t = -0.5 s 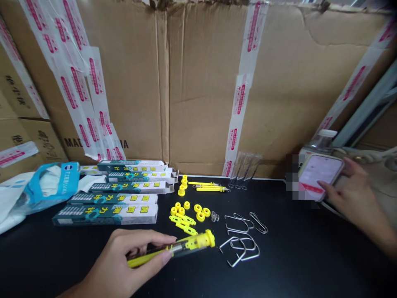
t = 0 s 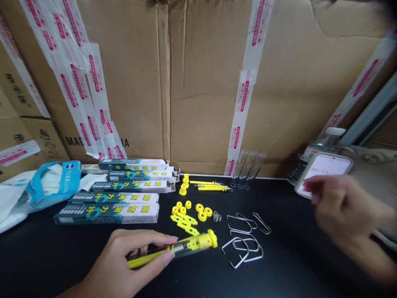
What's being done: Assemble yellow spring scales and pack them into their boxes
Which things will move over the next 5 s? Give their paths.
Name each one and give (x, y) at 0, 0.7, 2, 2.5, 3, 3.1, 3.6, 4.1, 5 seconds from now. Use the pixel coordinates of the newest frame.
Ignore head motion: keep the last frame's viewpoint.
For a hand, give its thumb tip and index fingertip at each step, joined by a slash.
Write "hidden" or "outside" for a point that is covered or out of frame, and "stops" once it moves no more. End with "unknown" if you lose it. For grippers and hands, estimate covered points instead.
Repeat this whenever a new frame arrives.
yellow spring scale with clear tube: (171, 250) (170, 247) (169, 253) (159, 229) (152, 220) (154, 218) (156, 224) (160, 238) (163, 242)
yellow round cap nut: (188, 204) (188, 204) (188, 204) (188, 204) (198, 210) (200, 212) (214, 220) (211, 226) (211, 235)
left hand: (170, 250)/(175, 244) (171, 254)/(178, 242) (169, 254)/(176, 244) (162, 229)/(164, 224) (155, 225)/(158, 212) (155, 226)/(158, 214) (158, 229)/(162, 223) (162, 241)/(168, 232) (164, 247)/(170, 239)
right hand: (312, 187)/(292, 189) (211, 247)/(207, 225) (208, 248)/(206, 242) (223, 222)/(218, 218) (193, 208)/(187, 203) (192, 206)/(188, 204) (214, 226)/(212, 215) (212, 228)/(206, 220) (211, 230)/(207, 240)

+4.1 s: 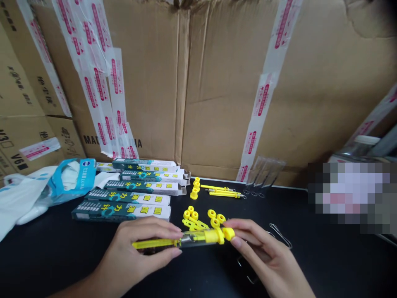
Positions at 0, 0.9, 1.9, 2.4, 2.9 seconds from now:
yellow spring scale with clear tube: (175, 242) (178, 247) (179, 247) (177, 245) (180, 251)
yellow round cap nut: (228, 234) (229, 244) (229, 244) (225, 242) (230, 245)
left hand: (176, 245)/(184, 237) (178, 251)/(186, 245) (178, 253)/(186, 246) (177, 251)/(185, 244) (178, 256)/(185, 238)
right hand: (228, 236)/(222, 227) (228, 238)/(222, 249) (229, 239)/(220, 234) (227, 246)/(219, 237) (222, 250)/(220, 237)

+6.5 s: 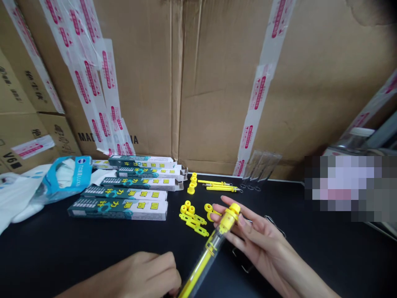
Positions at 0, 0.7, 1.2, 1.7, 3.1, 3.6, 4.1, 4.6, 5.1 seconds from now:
yellow spring scale with clear tube: (203, 260) (208, 262) (205, 232) (206, 229) (207, 245) stops
yellow round cap nut: (235, 209) (232, 212) (242, 203) (245, 203) (239, 206) stops
right hand: (237, 211)/(223, 197) (235, 215)/(218, 202) (242, 207)/(237, 202) (245, 206)/(235, 190) (240, 209)/(229, 193) (239, 210)/(231, 198) (239, 210)/(231, 203) (239, 212)/(234, 208) (238, 210)/(230, 202)

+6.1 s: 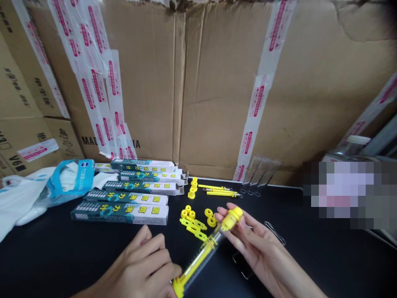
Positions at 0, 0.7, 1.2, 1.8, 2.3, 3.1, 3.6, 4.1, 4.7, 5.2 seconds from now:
yellow round cap nut: (238, 213) (240, 212) (242, 214) (246, 217) (242, 213) (248, 217) (243, 215) (243, 217) (237, 210) (241, 214)
left hand: (178, 274)/(177, 282) (184, 273)/(177, 275) (187, 284)/(176, 282) (185, 283)/(177, 283) (190, 283)/(178, 284) (184, 273)/(175, 279) (182, 275)/(178, 274) (181, 274)/(176, 276) (185, 283)/(176, 284) (182, 279)/(177, 282)
right hand: (239, 216)/(227, 205) (240, 217)/(235, 211) (240, 217)/(233, 214) (242, 217)/(234, 210) (243, 216)/(246, 228) (246, 218)/(236, 209) (241, 215)/(230, 213) (244, 218)/(234, 210) (237, 211)/(229, 201) (240, 214)/(232, 213)

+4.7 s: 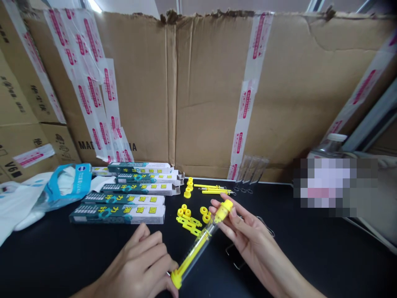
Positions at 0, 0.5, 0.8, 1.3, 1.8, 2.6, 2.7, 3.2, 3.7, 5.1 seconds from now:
yellow spring scale with clear tube: (200, 243) (200, 242) (202, 243) (201, 241) (195, 247) (188, 219) (187, 220) (177, 235) (165, 254) (171, 238)
yellow round cap nut: (228, 204) (232, 207) (229, 206) (231, 208) (225, 210) (231, 220) (230, 220) (224, 245) hidden (204, 239)
metal wire handle loop: hidden hidden hidden hidden hidden hidden hidden (240, 224) (240, 224) (209, 246)
left hand: (181, 272)/(173, 274) (178, 268)/(173, 273) (184, 277)/(174, 275) (164, 276)/(169, 285) (170, 276)/(168, 276) (154, 217)/(155, 222) (154, 217)/(155, 221) (161, 232)/(164, 222) (173, 267)/(190, 252) (187, 242)/(192, 233)
right hand: (228, 205)/(221, 196) (231, 207)/(224, 207) (232, 207)/(228, 213) (231, 207)/(222, 205) (227, 209)/(220, 198) (226, 226)/(220, 214) (225, 228)/(219, 213) (214, 250)/(211, 241) unknown

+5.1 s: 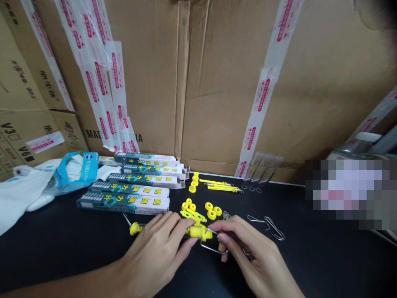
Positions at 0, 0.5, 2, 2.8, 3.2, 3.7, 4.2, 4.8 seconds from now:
yellow spring scale with clear tube: (175, 230) (176, 232) (165, 256) (173, 260) (174, 264) (165, 262) (170, 248) (173, 257)
yellow round cap nut: (209, 234) (210, 238) (204, 254) (219, 262) (219, 263) (210, 256) (215, 257) (220, 260)
metal wire handle loop: (215, 243) (210, 243) hidden (207, 251) (206, 252) (208, 258) (211, 264) (220, 269)
left hand: (192, 236)/(197, 227) (197, 250)/(194, 233) (199, 254)/(193, 257) (203, 266)/(193, 265) (202, 277)/(193, 266) (202, 265)/(195, 259) (207, 260)/(199, 247) (210, 271)/(190, 263)
right hand: (223, 234)/(210, 231) (218, 241)/(209, 233) (220, 259)/(203, 247) (226, 254)/(210, 262) (222, 252)/(208, 263) (205, 255)/(200, 264) (207, 233)/(208, 251) (204, 230)/(213, 261)

